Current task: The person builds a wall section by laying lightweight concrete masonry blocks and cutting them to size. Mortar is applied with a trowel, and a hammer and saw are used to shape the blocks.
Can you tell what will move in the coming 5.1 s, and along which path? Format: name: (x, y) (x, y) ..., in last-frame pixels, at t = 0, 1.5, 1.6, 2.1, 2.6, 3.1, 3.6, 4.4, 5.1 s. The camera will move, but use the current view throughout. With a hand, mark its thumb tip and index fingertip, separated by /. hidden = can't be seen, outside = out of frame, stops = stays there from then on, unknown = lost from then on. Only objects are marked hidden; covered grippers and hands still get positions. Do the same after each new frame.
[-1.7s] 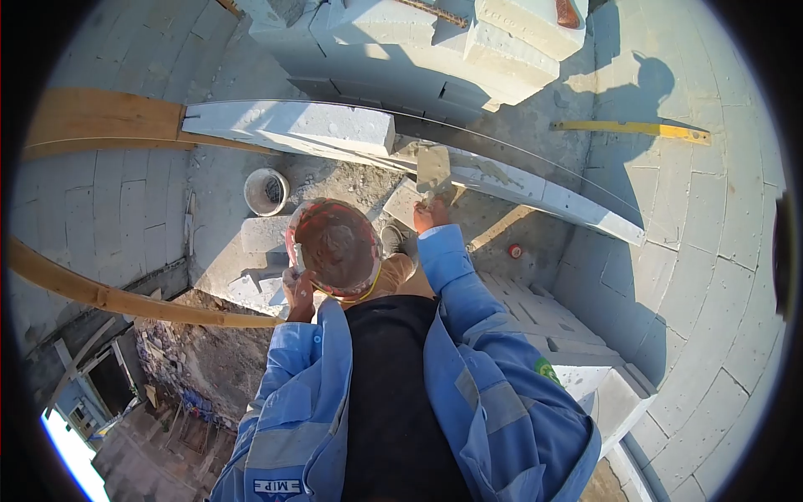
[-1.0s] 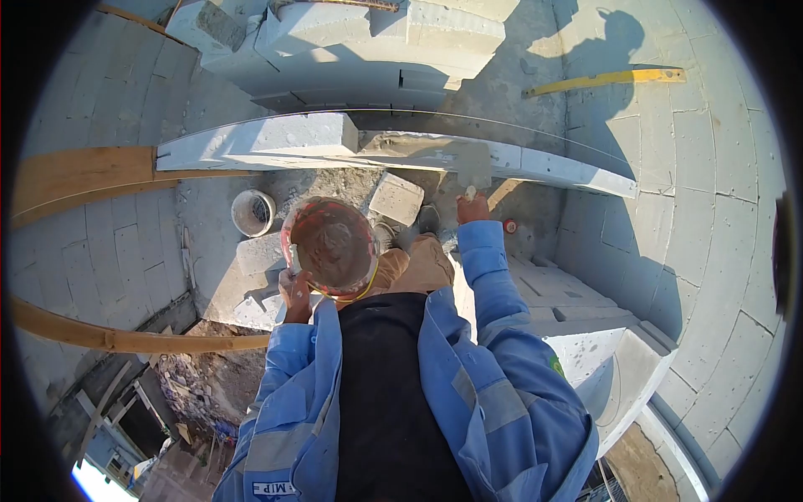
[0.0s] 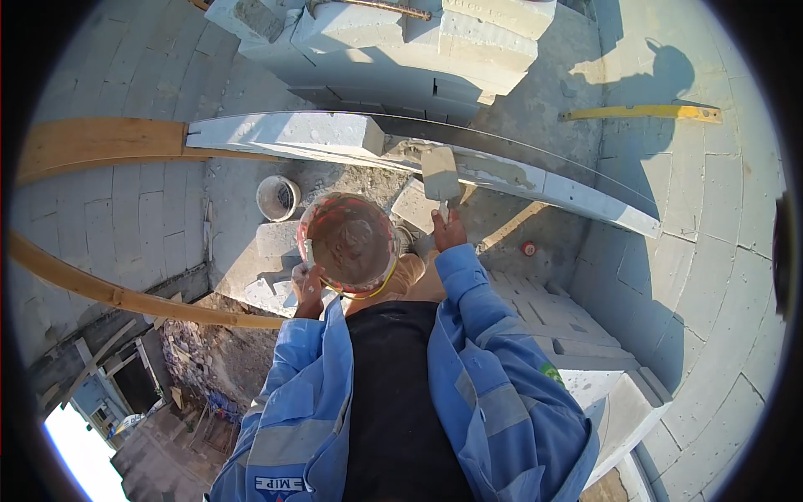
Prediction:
red mortar bucket: (349, 243) (347, 239) (348, 239) (347, 241) (351, 238) (372, 233) (395, 233) (372, 240) (370, 231)
wooden-handled trowel: (440, 182) (523, 200) (491, 188) (407, 172) (520, 196) (552, 208) (573, 216) (404, 170) (536, 193)
left hand: (318, 267)/(312, 265) (316, 257)/(312, 254) (317, 258)/(312, 255) (316, 263)/(312, 260) (321, 257)/(317, 254) (338, 253)/(332, 246) (358, 254)/(353, 250) (344, 267)/(340, 265) (340, 250)/(335, 250)
right hand: (437, 211)/(447, 214) (510, 216)/(506, 223) (484, 207)/(480, 215) (402, 200)/(415, 200) (505, 218)/(518, 222) (537, 222)/(533, 229) (558, 227)/(554, 234) (401, 200)/(413, 199) (539, 210)/(537, 219)

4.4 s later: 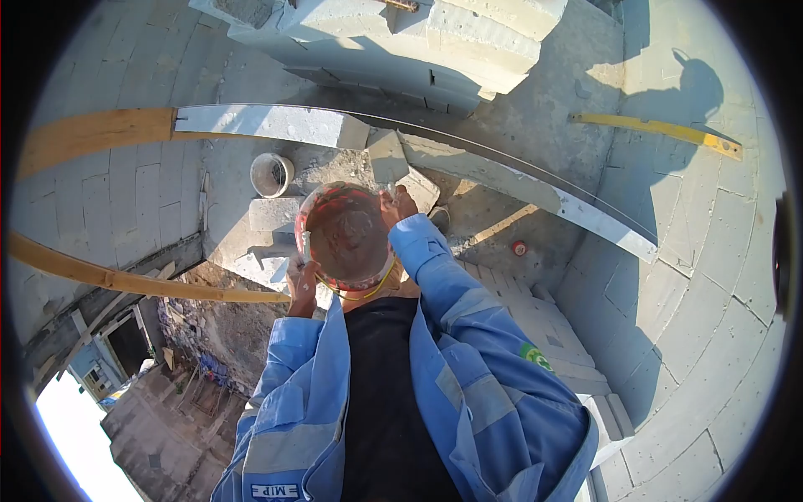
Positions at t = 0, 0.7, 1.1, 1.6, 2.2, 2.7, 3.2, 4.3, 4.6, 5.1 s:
red mortar bucket: (346, 237) (348, 226) (366, 225) (376, 232) (358, 246) (322, 247) (354, 242) (359, 226) (356, 227) (341, 225)
wooden-handled trowel: (389, 164) (524, 204) (582, 199) (573, 203) (444, 242) (378, 244) (511, 238) (502, 206) (557, 231) (456, 189)
left hand: (316, 263)/(313, 260) (316, 243)/(311, 242) (328, 245)/(325, 240) (338, 251)/(335, 245) (330, 256)/(317, 255) (306, 260)/(296, 256) (316, 247)/(308, 244) (317, 250)/(309, 245) (318, 248)/(310, 244) (302, 245)/(296, 242)
right hand: (382, 196)/(396, 194) (524, 223)/(522, 231) (564, 216)/(570, 222) (570, 239)/(578, 222) (454, 285)/(467, 269) (385, 283)/(392, 276) (496, 278)/(497, 276) (499, 229)/(489, 239) (546, 245)/(533, 250) (455, 211)/(445, 221)

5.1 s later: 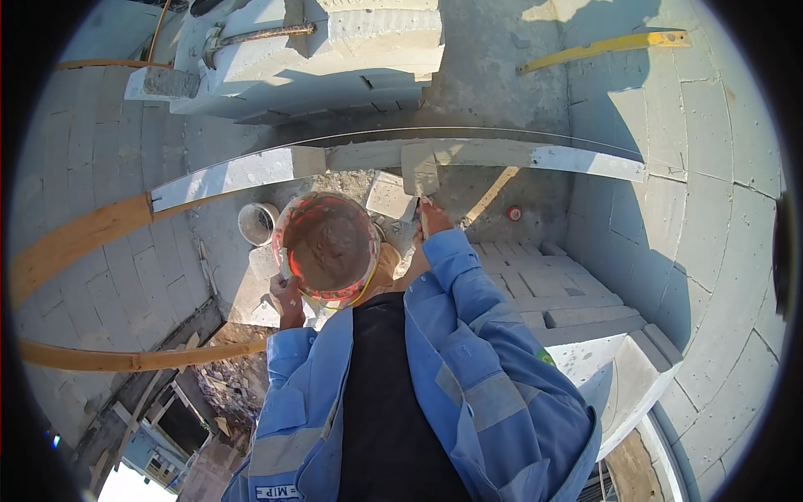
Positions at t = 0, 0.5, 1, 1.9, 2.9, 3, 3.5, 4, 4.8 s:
red mortar bucket: (326, 247) (294, 258) (281, 264) (298, 261) (323, 263) (312, 264) (281, 264) (285, 277) (284, 279)
wooden-handled trowel: (420, 177) (506, 182) (376, 177) (426, 165) (470, 167) (436, 174) (412, 202) (350, 166) (344, 209)
left hand: (297, 277)/(291, 276) (270, 282)/(264, 279) (258, 286)/(252, 284) (275, 285)/(271, 284) (292, 293)/(288, 291) (282, 291)/(278, 288) (259, 288)/(255, 286) (264, 299)/(261, 298) (266, 301)/(263, 301)
right hand: (426, 198)/(421, 210) (504, 195)/(490, 203) (385, 196)/(377, 206) (434, 180)/(430, 192) (461, 186)/(450, 199) (430, 191)/(420, 208) (396, 226)/(396, 235) (350, 176)/(352, 186) (343, 231)/(347, 237)

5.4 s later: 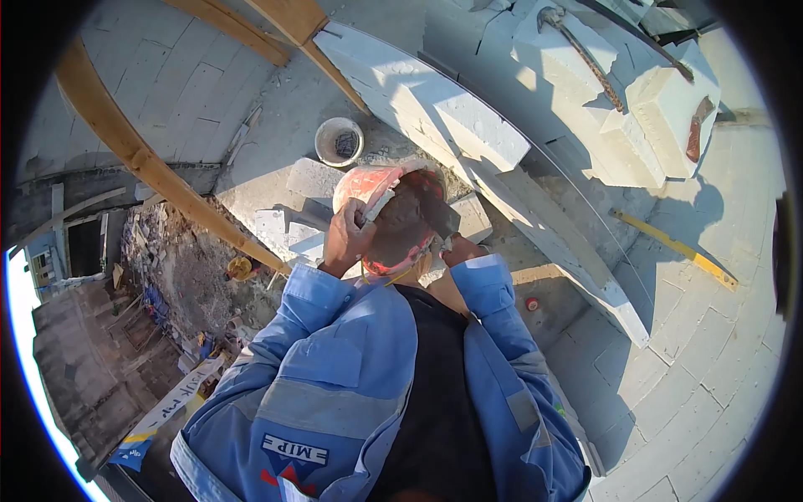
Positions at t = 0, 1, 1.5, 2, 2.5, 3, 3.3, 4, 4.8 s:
red mortar bucket: (390, 217) (429, 211) (406, 209) (417, 211) (424, 220) (425, 221) (427, 209) (403, 211) (414, 211)
wooden-handled trowel: (440, 221) (513, 200) (501, 197) (489, 209) (416, 241) (424, 235) (450, 234) (490, 188) (499, 188)
left hand: (369, 225)/(361, 214) (389, 211)/(383, 204) (371, 208)/(365, 201) (376, 213)/(371, 205) (393, 227)/(387, 216) (396, 218)/(392, 208) (391, 206)/(389, 194) (363, 204)/(360, 195) (373, 209)/(371, 199)
right hand: (441, 253)/(453, 241) (474, 226)/(483, 219) (453, 211)/(481, 208) (449, 231)/(468, 223) (413, 244)/(409, 244) (422, 259)/(413, 252) (464, 286)/(449, 268) (461, 201)/(470, 197) (462, 192)/(472, 188)

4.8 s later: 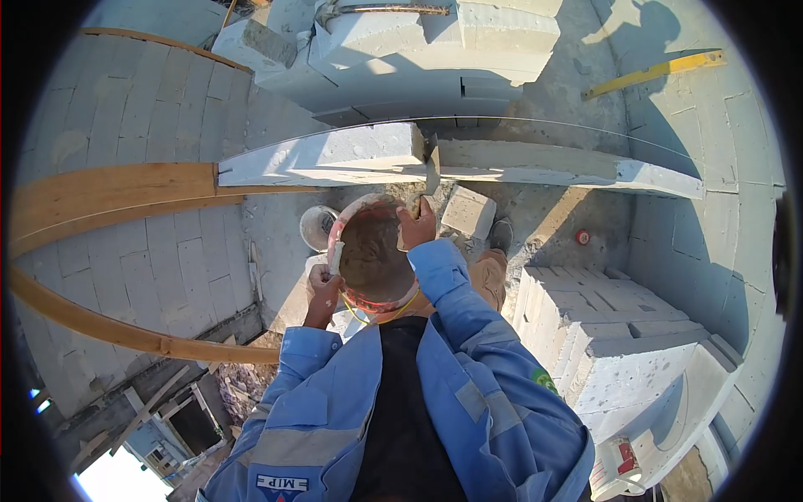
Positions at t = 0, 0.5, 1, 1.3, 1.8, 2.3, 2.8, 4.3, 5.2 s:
red mortar bucket: (375, 255) (372, 263) (375, 260) (376, 260) (382, 257) (385, 255) (406, 248) (646, 421) (647, 410)
wooden-handled trowel: (430, 177) (441, 181) (437, 193) (432, 174) (431, 176) (439, 184) (435, 257) (665, 448) (665, 448)
white lightweight concrete block: (688, 402) (688, 402) (688, 402) (688, 402) (688, 402) (688, 402) (688, 402) (688, 402) (704, 444)
left hand: (339, 278)/(334, 271) (339, 281)/(334, 276) (340, 277)/(335, 271) (341, 279)/(336, 273) (349, 273)/(345, 267) (354, 270)/(350, 266) (381, 266)/(374, 260) (658, 429)/(666, 416) (713, 386)/(730, 352)
right hand: (400, 208)/(410, 196) (409, 225)/(428, 209) (417, 230)/(422, 226) (405, 208)/(420, 194) (395, 223)/(418, 204) (398, 227)/(423, 208) (427, 278)/(447, 258) (638, 497)/(634, 498) (658, 479)/(646, 480)

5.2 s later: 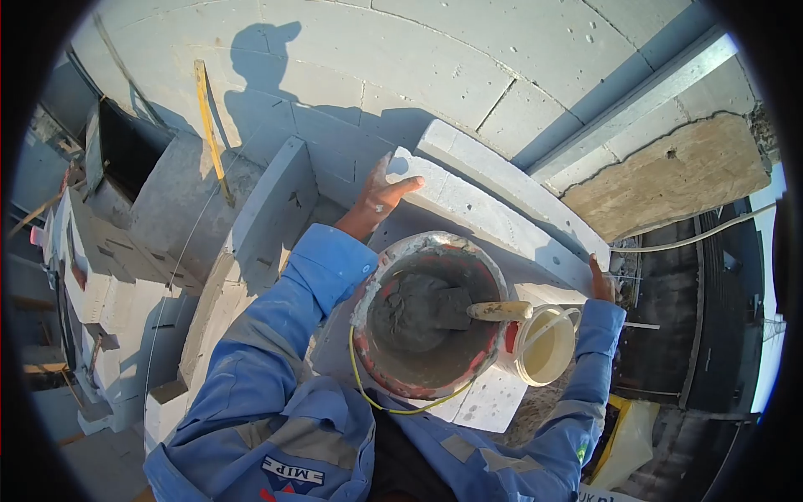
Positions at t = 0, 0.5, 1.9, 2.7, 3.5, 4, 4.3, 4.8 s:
white lightweight concrete block: (492, 223) (429, 217) (194, 301) (190, 329) (192, 333) (192, 331) (191, 328) (206, 315)
left hand: (418, 198)/(398, 157) (330, 212)/(323, 147) (157, 380)/(125, 358) (161, 386)/(145, 375) (165, 392)/(151, 375) (167, 392)/(150, 374) (166, 386)/(141, 374) (151, 376)/(149, 399)
right hand: (592, 255)/(595, 266) (543, 267)/(566, 235) (229, 267)/(182, 241) (194, 275)/(171, 268) (194, 276)/(176, 272) (197, 275)/(176, 272) (192, 281)/(171, 267) (223, 210)/(234, 229)

